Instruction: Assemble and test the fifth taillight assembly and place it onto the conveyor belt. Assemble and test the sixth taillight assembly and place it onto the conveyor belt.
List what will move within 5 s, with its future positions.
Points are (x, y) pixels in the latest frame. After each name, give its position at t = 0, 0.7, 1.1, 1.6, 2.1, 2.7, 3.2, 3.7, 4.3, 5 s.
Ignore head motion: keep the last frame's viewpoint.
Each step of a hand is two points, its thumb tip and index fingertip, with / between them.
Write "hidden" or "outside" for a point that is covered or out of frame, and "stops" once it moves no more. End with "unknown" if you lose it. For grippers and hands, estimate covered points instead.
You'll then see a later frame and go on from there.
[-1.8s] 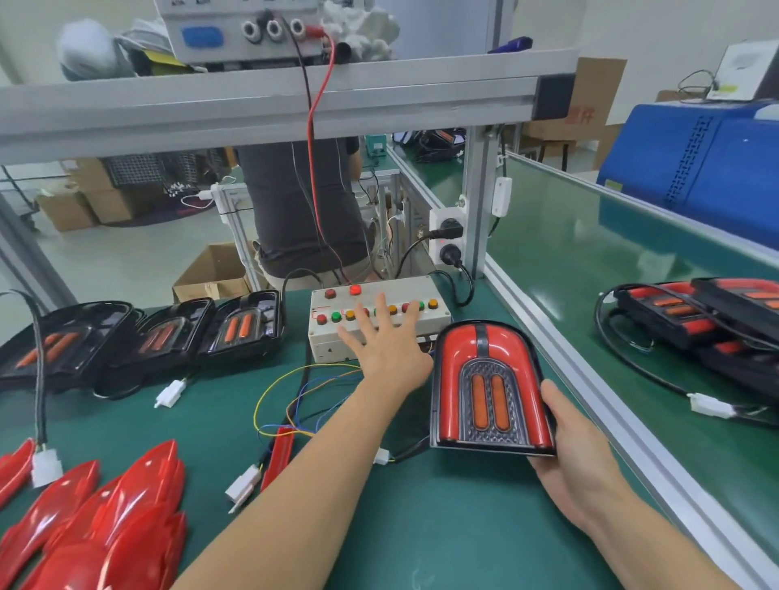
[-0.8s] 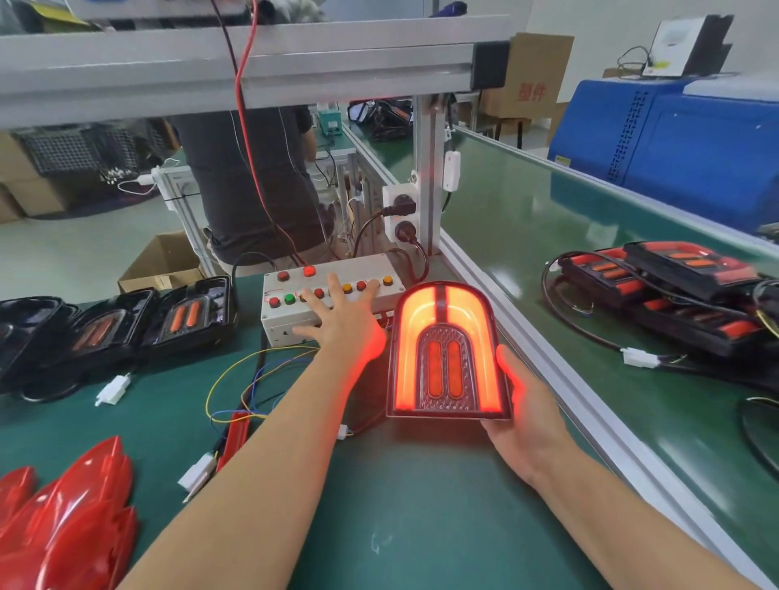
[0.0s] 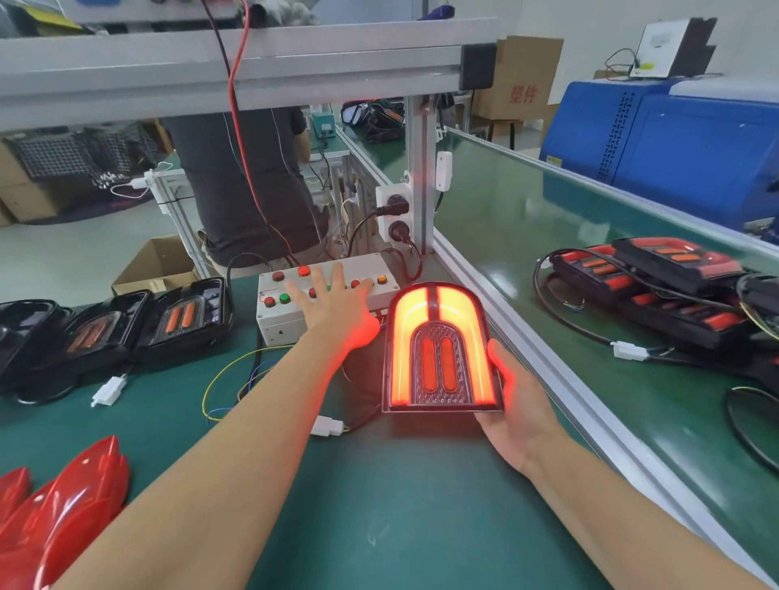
red and black taillight assembly: (439, 349) (437, 372) (430, 373) (430, 373) (430, 373) (430, 373) (461, 374) (504, 368) (596, 275) (728, 234)
left hand: (359, 314)/(368, 275) (346, 344)/(370, 309) (316, 422)/(333, 411) (315, 418)/(321, 409) (329, 442)/(349, 375) (447, 361)/(431, 374) (441, 348)/(461, 365) (457, 377)/(468, 365) (407, 413)/(412, 386) (412, 440)/(419, 381)
right hand: (482, 341)/(450, 342) (476, 353)/(450, 364) (346, 417)/(356, 398) (323, 411)/(340, 416) (345, 421)/(355, 416) (390, 410)/(414, 405) (443, 368)/(511, 345) (525, 348)/(476, 342) (611, 269)/(593, 263) (770, 214)/outside

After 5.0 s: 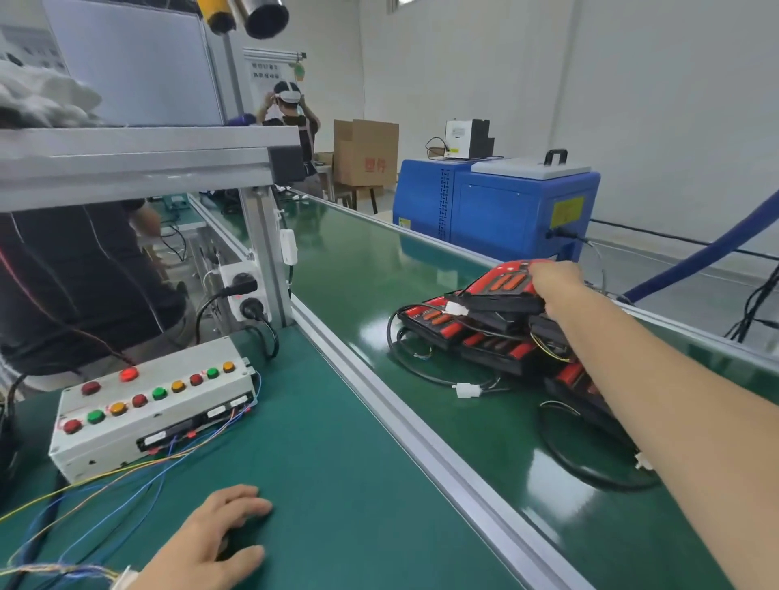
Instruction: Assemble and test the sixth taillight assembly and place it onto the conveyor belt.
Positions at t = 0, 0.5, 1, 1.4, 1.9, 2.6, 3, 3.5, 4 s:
black taillight housing with cable: outside outside outside outside outside hidden outside (91, 520) (117, 562)
left hand: (269, 554)/(271, 478) (259, 535)/(280, 499) outside outside outside outside outside (105, 573)/(125, 536) outside
right hand: (530, 267)/(539, 268) (502, 255)/(543, 288) (196, 547)/(186, 537) outside/(160, 541) (150, 574)/(217, 577) outside/(154, 531) outside/(28, 461) (217, 484)/(205, 480) (221, 519)/(241, 476)

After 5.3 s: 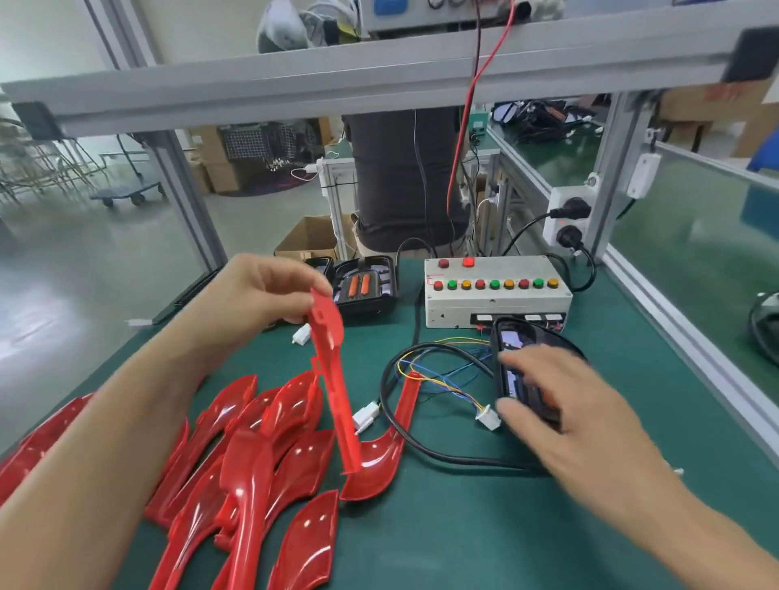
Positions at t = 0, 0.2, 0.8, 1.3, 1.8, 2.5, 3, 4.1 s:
black taillight housing with cable: (529, 359) (529, 359) (549, 382) (524, 388) (526, 392) (529, 398) (532, 398) (546, 398)
curved red lens cover: (333, 377) (428, 373) (592, 353) (551, 350) (556, 358) (559, 364) (562, 363) (569, 377)
left hand: (317, 309)/(335, 300) (410, 292)/(423, 281) (505, 336)/(507, 330) (511, 307)/(508, 314) (514, 308)/(507, 305) (522, 319)/(516, 317) (521, 319)/(515, 316) (219, 375)/(210, 350)
right hand: (494, 403)/(489, 357) (430, 412)/(405, 391) (596, 379)/(604, 395) (555, 374)/(555, 332) (556, 377)/(565, 343) (556, 392)/(547, 391) (558, 391)/(548, 391) (563, 400)/(557, 418)

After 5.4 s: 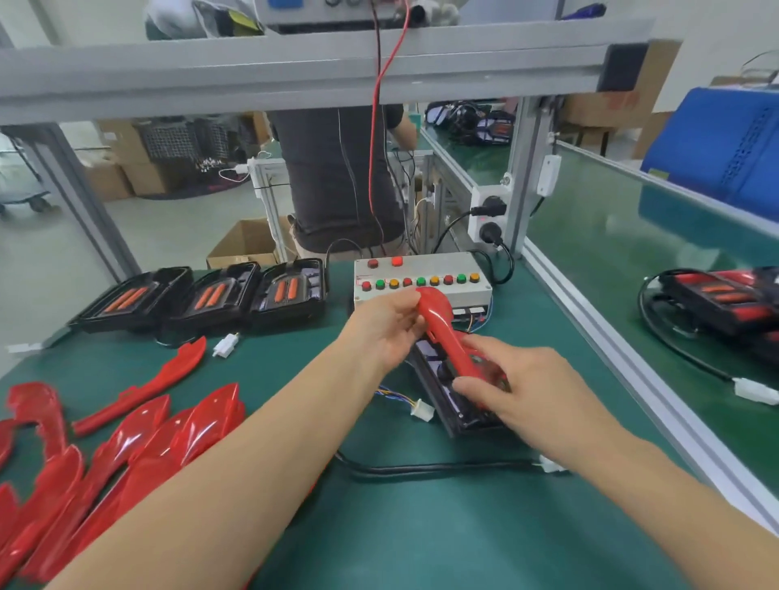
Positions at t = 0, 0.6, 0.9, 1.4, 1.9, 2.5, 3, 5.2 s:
black taillight housing with cable: (453, 392) (479, 376) (482, 373) (493, 372) (503, 371) (498, 352) (497, 360) (592, 319)
curved red lens cover: hidden (496, 358) (503, 355) (514, 354) (533, 353) (528, 324) (528, 332) (637, 308)
curved red lens cover: (447, 335) (452, 367) (447, 368) (449, 369) (455, 364) (462, 353) (459, 364) (559, 304)
left hand: (422, 300)/(429, 293) (430, 329)/(438, 343) (426, 329)/(443, 333) (427, 318)/(449, 332) (438, 310)/(453, 310) (450, 305)/(438, 282) (450, 311)/(450, 298) (388, 436)/(416, 425)
right hand: (452, 374)/(449, 339) (456, 399)/(451, 365) (443, 396)/(445, 351) (439, 405)/(440, 354) (473, 426)/(474, 388) (503, 403)/(478, 401) (481, 424)/(469, 404) (667, 260)/(587, 271)

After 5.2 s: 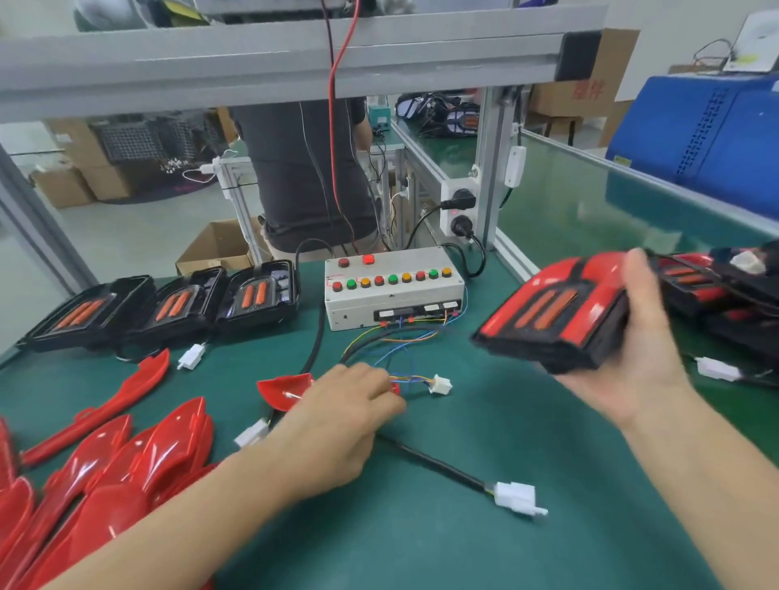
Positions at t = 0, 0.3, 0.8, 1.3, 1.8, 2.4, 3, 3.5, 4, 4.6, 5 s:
black taillight housing with cable: (557, 310) (525, 352) (544, 360) (544, 360) (544, 360) (544, 360) (544, 360) (544, 360) (544, 360) (543, 344) (487, 340)
curved red lens cover: (599, 298) (562, 341) (571, 349) (571, 349) (571, 349) (571, 349) (571, 349) (571, 349) (571, 349) (584, 322) (520, 328)
curved red lens cover: (523, 298) (490, 342) (510, 334) (510, 334) (510, 334) (510, 334) (510, 334) (510, 334) (510, 334) (502, 331) (450, 331)
white test connector with colored wires: (441, 386) (441, 386) (441, 386) (441, 386) (376, 344) (359, 357) (373, 412) (389, 437) (403, 440) stops
left hand: (363, 441)/(391, 428) (447, 495)/(442, 485) (410, 431)/(412, 439) (405, 369)/(414, 355) (379, 356)/(366, 346) (368, 373)/(362, 371) (361, 410)/(379, 398) (389, 271)/(376, 214) (352, 331)/(386, 288) (416, 356)/(438, 328) (429, 364)/(452, 355)
right hand: (627, 248)/(552, 262) (543, 315)/(517, 329) (465, 456)/(474, 450) (467, 352)/(446, 346) (423, 339)/(423, 347) (389, 333)/(386, 346) (385, 386)/(389, 401) (390, 391)/(417, 409) (529, 337)/(557, 314) (556, 344)/(545, 336) (502, 325)/(487, 334)

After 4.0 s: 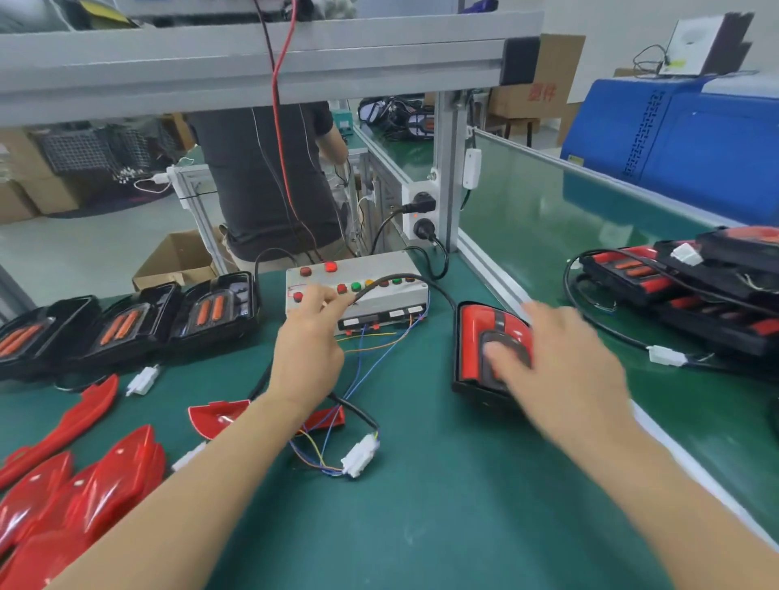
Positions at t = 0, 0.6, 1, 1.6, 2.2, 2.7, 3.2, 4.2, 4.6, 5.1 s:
black taillight housing with cable: (492, 353) (501, 346) (448, 345) (448, 358) (459, 357) (461, 358) (464, 360) (468, 358) stops
curved red lens cover: (521, 328) (535, 323) (476, 332) (471, 332) (492, 338) (497, 341) (499, 341) (508, 339) (511, 342) (515, 340)
curved red lens cover: (471, 341) (458, 337) (409, 339) (408, 349) (421, 345) (423, 348) (425, 350) (432, 347) (435, 345) (440, 343)
left hand: (313, 344)/(347, 297) (382, 363)/(402, 334) (395, 371)/(418, 360) (286, 323)/(291, 281) (291, 317)/(298, 283) (346, 326)/(353, 258) (404, 313)/(387, 264) (418, 317)/(408, 265) (416, 310)/(399, 263) (406, 304)/(403, 271)
right hand: (488, 338)/(515, 314) (516, 343)/(505, 336) (464, 328)/(451, 337) (468, 348)/(455, 359) (508, 330)/(470, 344) (507, 331)/(473, 341) (507, 333)/(474, 344) (508, 330)/(474, 341) (507, 328)/(474, 341) (515, 330)/(478, 338)

